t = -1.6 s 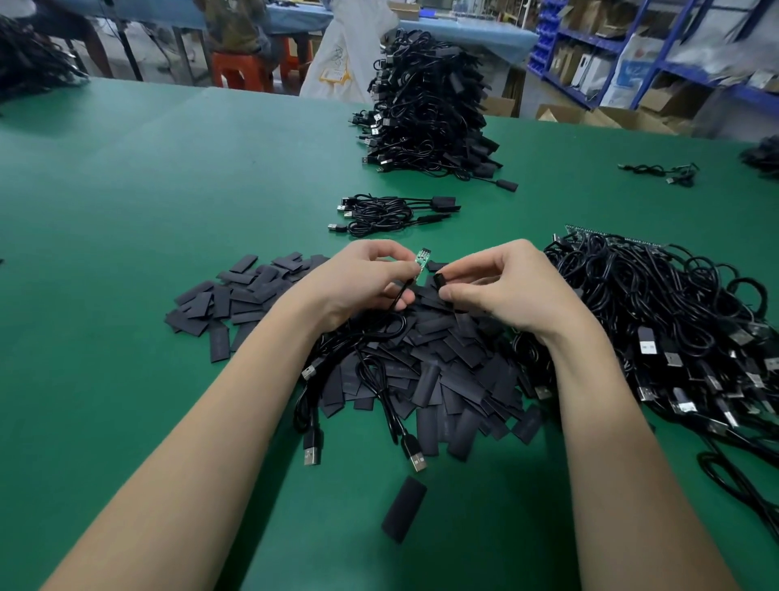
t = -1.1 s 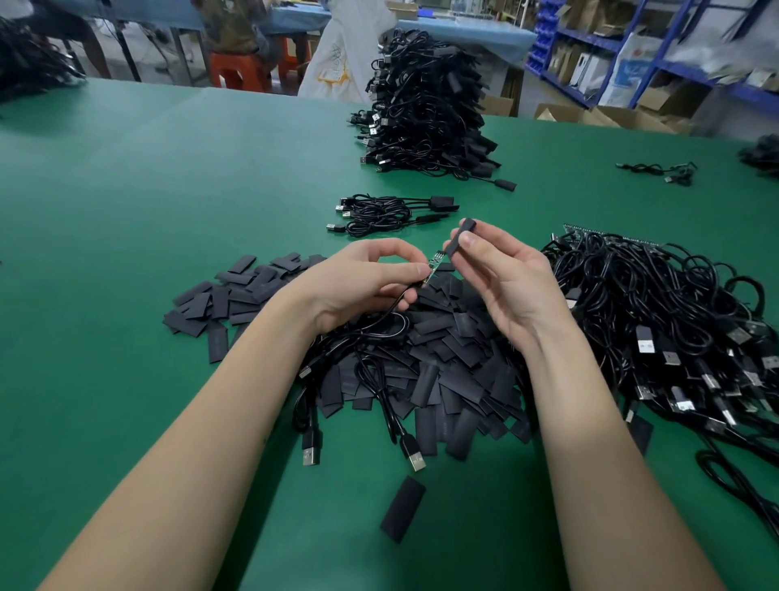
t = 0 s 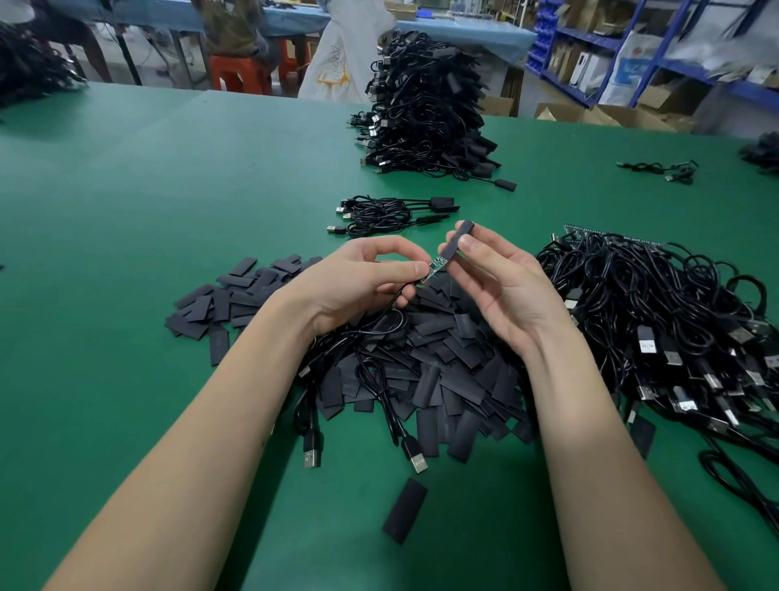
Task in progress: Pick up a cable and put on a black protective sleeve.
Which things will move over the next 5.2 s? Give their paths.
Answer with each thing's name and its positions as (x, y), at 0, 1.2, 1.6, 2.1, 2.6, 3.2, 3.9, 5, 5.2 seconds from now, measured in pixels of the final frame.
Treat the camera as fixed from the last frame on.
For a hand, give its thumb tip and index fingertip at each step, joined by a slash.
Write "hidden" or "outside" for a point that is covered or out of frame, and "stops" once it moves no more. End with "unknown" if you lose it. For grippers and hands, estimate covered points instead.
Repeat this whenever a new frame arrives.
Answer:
bundled black USB cable: (355, 333) (349, 334) (351, 332) (354, 331) (365, 322) (378, 313) (383, 303) (385, 223) (383, 225)
flat black protective sleeve: (456, 240) (445, 243) (443, 245) (442, 244) (441, 237) (445, 236) (438, 229) stops
left hand: (426, 273)/(428, 269) (423, 269)/(417, 260) (424, 267)/(418, 259) (423, 265)/(419, 262) (424, 261)/(416, 258) (428, 257)/(416, 253) (419, 245)/(410, 247) (429, 226)/(420, 216) (400, 216)/(393, 226)
right hand: (462, 243)/(456, 228) (446, 243)/(442, 238) (442, 244)/(441, 237) (435, 247)/(434, 241) (434, 237)/(445, 216) (441, 236)/(452, 218) (466, 219)/(466, 214) (469, 244)/(458, 239) (448, 249)/(438, 247)

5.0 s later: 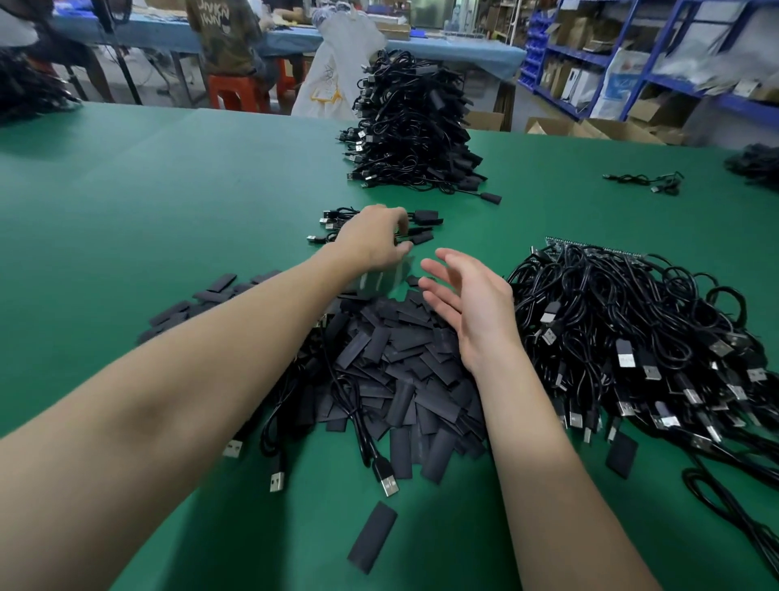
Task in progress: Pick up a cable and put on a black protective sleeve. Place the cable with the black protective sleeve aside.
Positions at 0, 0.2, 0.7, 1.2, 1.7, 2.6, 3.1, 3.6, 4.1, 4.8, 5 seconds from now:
bundled black USB cable: (348, 397) (348, 397) (348, 397) (346, 387) (371, 392) (395, 381) (390, 374) (376, 371) (383, 373) (375, 371) (373, 371)
flat black protective sleeve: hidden hidden hidden hidden hidden hidden hidden (389, 309) (402, 280) (445, 250) (442, 254)
bundled black USB cable: (286, 405) (286, 405) (286, 405) (289, 372) (322, 364) (350, 370) (333, 379) stops
bundled black USB cable: (265, 405) (265, 405) (265, 405) (264, 367) (300, 359) (327, 369) (314, 380) stops
left hand: (411, 239)/(403, 229) (379, 230)/(372, 240) (328, 259)/(301, 298) (350, 214)/(332, 274) (393, 277)/(398, 280) (395, 270)/(394, 271) (399, 282)/(396, 279) (383, 279)/(379, 266) (397, 282)/(393, 272) (405, 286)/(409, 280) (403, 288)/(407, 281)
right hand: (446, 257)/(435, 252) (425, 262)/(415, 261) (351, 292)/(346, 292) (340, 276)/(348, 274) (387, 284)/(392, 275) (420, 264)/(423, 262) (416, 274)/(405, 271) (393, 305)/(398, 301) (397, 302)/(399, 277) (440, 253)/(447, 241) (436, 256)/(442, 245)

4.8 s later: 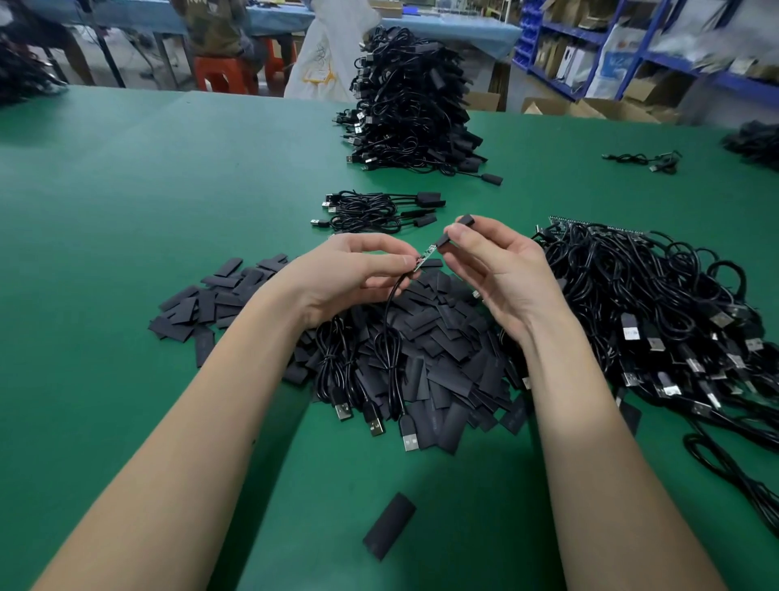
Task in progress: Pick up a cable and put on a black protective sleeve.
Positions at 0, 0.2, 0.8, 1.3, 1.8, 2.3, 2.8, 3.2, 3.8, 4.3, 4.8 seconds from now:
bundled black USB cable: (389, 350) (388, 350) (383, 351) (378, 349) (379, 349) (372, 352) (373, 350) (397, 342) (394, 333) (395, 332) (401, 323)
flat black protective sleeve: (454, 232) (451, 235) (452, 236) (448, 235) (452, 234) (450, 247) (441, 251) (448, 243) (444, 244) (442, 242) (436, 233)
right hand: (449, 234)/(456, 222) (446, 238)/(451, 227) (453, 238)/(452, 220) (449, 240)/(449, 224) (448, 240)/(450, 224) (449, 256)/(450, 235) (438, 262)/(442, 239) (446, 248)/(449, 233) (443, 245)/(440, 237) (439, 246)/(439, 238) (431, 232)/(441, 218)

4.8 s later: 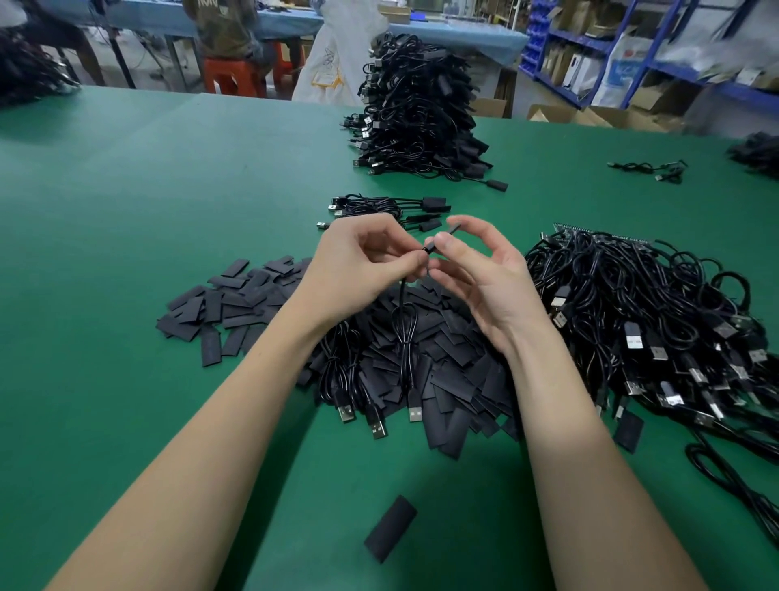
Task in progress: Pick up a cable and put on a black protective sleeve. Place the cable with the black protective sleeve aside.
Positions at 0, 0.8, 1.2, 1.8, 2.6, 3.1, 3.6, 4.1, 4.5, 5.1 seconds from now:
bundled black USB cable: (405, 327) (401, 322) (400, 322) (411, 319) (377, 239) (388, 214) (368, 213) stops
flat black protective sleeve: (442, 238) (439, 231) (437, 233) (451, 232) (461, 210) (436, 214) stops
bundled black USB cable: (351, 363) (351, 363) (351, 363) (351, 363) (351, 363) (351, 363) (351, 363) (357, 356) (362, 350) (365, 352)
bundled black USB cable: (332, 364) (332, 364) (332, 364) (332, 364) (332, 364) (332, 364) (332, 364) (334, 363) (339, 342) (349, 347)
left hand: (421, 260)/(415, 257) (419, 255)/(413, 253) (418, 253)/(411, 251) (422, 272)/(418, 279) (425, 203)/(428, 216) (410, 224)/(415, 192) (374, 238)/(377, 241) (364, 267)/(373, 260) (392, 258)/(394, 259) (392, 260)/(395, 257)
right hand: (437, 237)/(446, 223) (438, 231)/(443, 210) (435, 233)/(443, 214) (453, 234)/(459, 217) (487, 229)/(479, 227) (467, 234)/(457, 232) (424, 250)/(414, 251) (388, 265)/(388, 263) (388, 267)/(394, 258) (401, 268)/(399, 260)

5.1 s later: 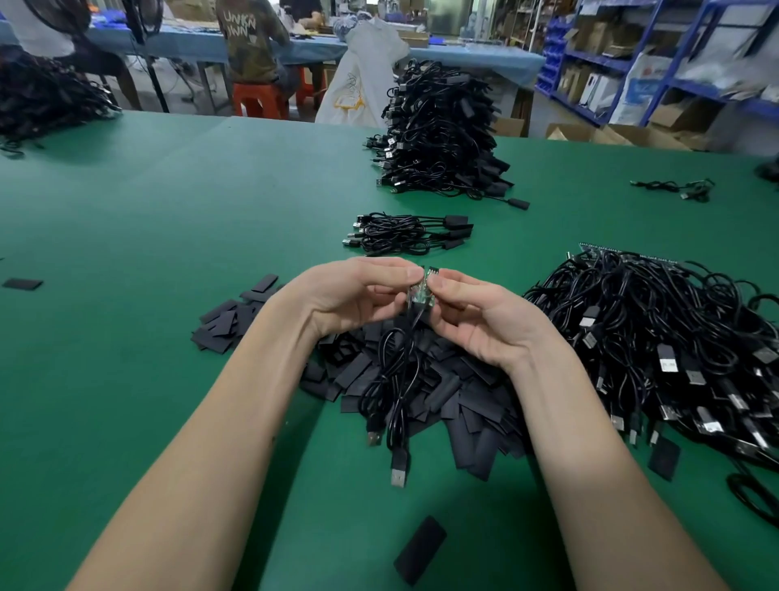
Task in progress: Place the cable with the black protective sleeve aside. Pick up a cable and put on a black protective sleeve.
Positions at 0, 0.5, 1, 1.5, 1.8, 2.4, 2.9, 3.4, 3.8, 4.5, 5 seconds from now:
bundled black USB cable: (397, 369) (392, 367) (391, 366) (362, 363) (360, 365) (360, 362) (369, 356) (378, 354) (375, 343) (388, 333) (391, 330)
flat black protective sleeve: hidden hidden hidden hidden (452, 319) (450, 295) (463, 263) (465, 260) (463, 266) (468, 263) (461, 263)
bundled black USB cable: (387, 364) (400, 381) stops
left hand: (422, 278)/(425, 275) (392, 275)/(375, 275) (419, 280)/(414, 272) (408, 290)/(406, 284) (409, 295)/(409, 289) (416, 300)/(421, 296) (433, 297)/(439, 295) (437, 293)/(444, 286) (437, 288)/(435, 273) (437, 286)/(433, 276) (440, 280)/(436, 275)
right hand: (430, 286)/(428, 278) (445, 285)/(449, 280) (457, 276)/(446, 273) (442, 314)/(441, 315) (446, 328)/(451, 324) (448, 313)/(450, 291) (464, 268)/(462, 254) (469, 263)/(465, 248) (467, 272)/(463, 255) (468, 263)/(465, 257) (462, 263)/(457, 257)

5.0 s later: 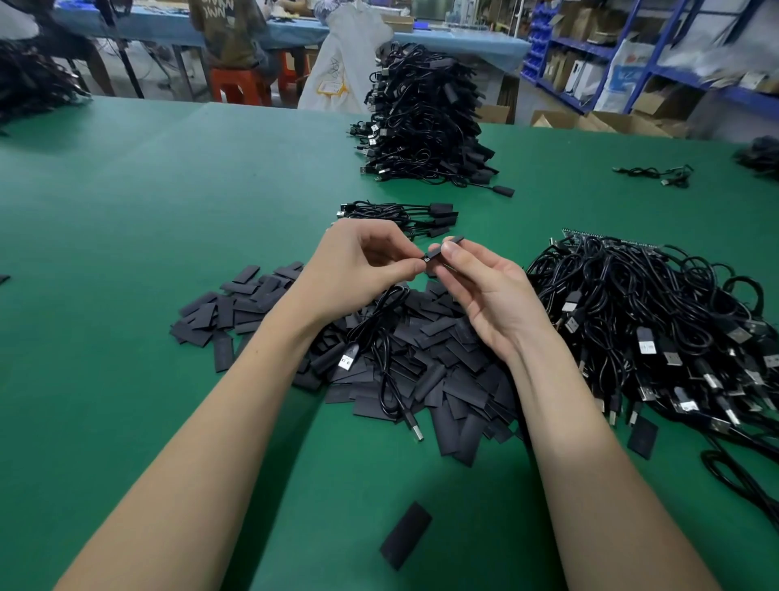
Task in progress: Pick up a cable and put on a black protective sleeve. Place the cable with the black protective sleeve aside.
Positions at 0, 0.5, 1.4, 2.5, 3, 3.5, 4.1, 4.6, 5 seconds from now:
bundled black USB cable: (375, 317) (375, 314) (374, 313) (372, 297) (388, 210) (385, 219) stops
flat black protective sleeve: (444, 249) (444, 247) (438, 240) (415, 220) (455, 195) (444, 216) stops
left hand: (424, 266)/(419, 261) (424, 264)/(419, 262) (419, 261)/(410, 255) (403, 240)/(399, 237) (427, 192)/(436, 194) (428, 227)/(432, 207) (384, 245)/(389, 248) (372, 276)/(357, 283) (384, 294)/(375, 290)
right hand: (445, 249)/(440, 243) (444, 246)/(439, 241) (436, 240)/(442, 221) (400, 270)/(403, 268) (413, 271)/(411, 275) (416, 264)/(410, 270) (393, 281)/(397, 287) (389, 302)/(388, 300) (398, 312)/(398, 295)

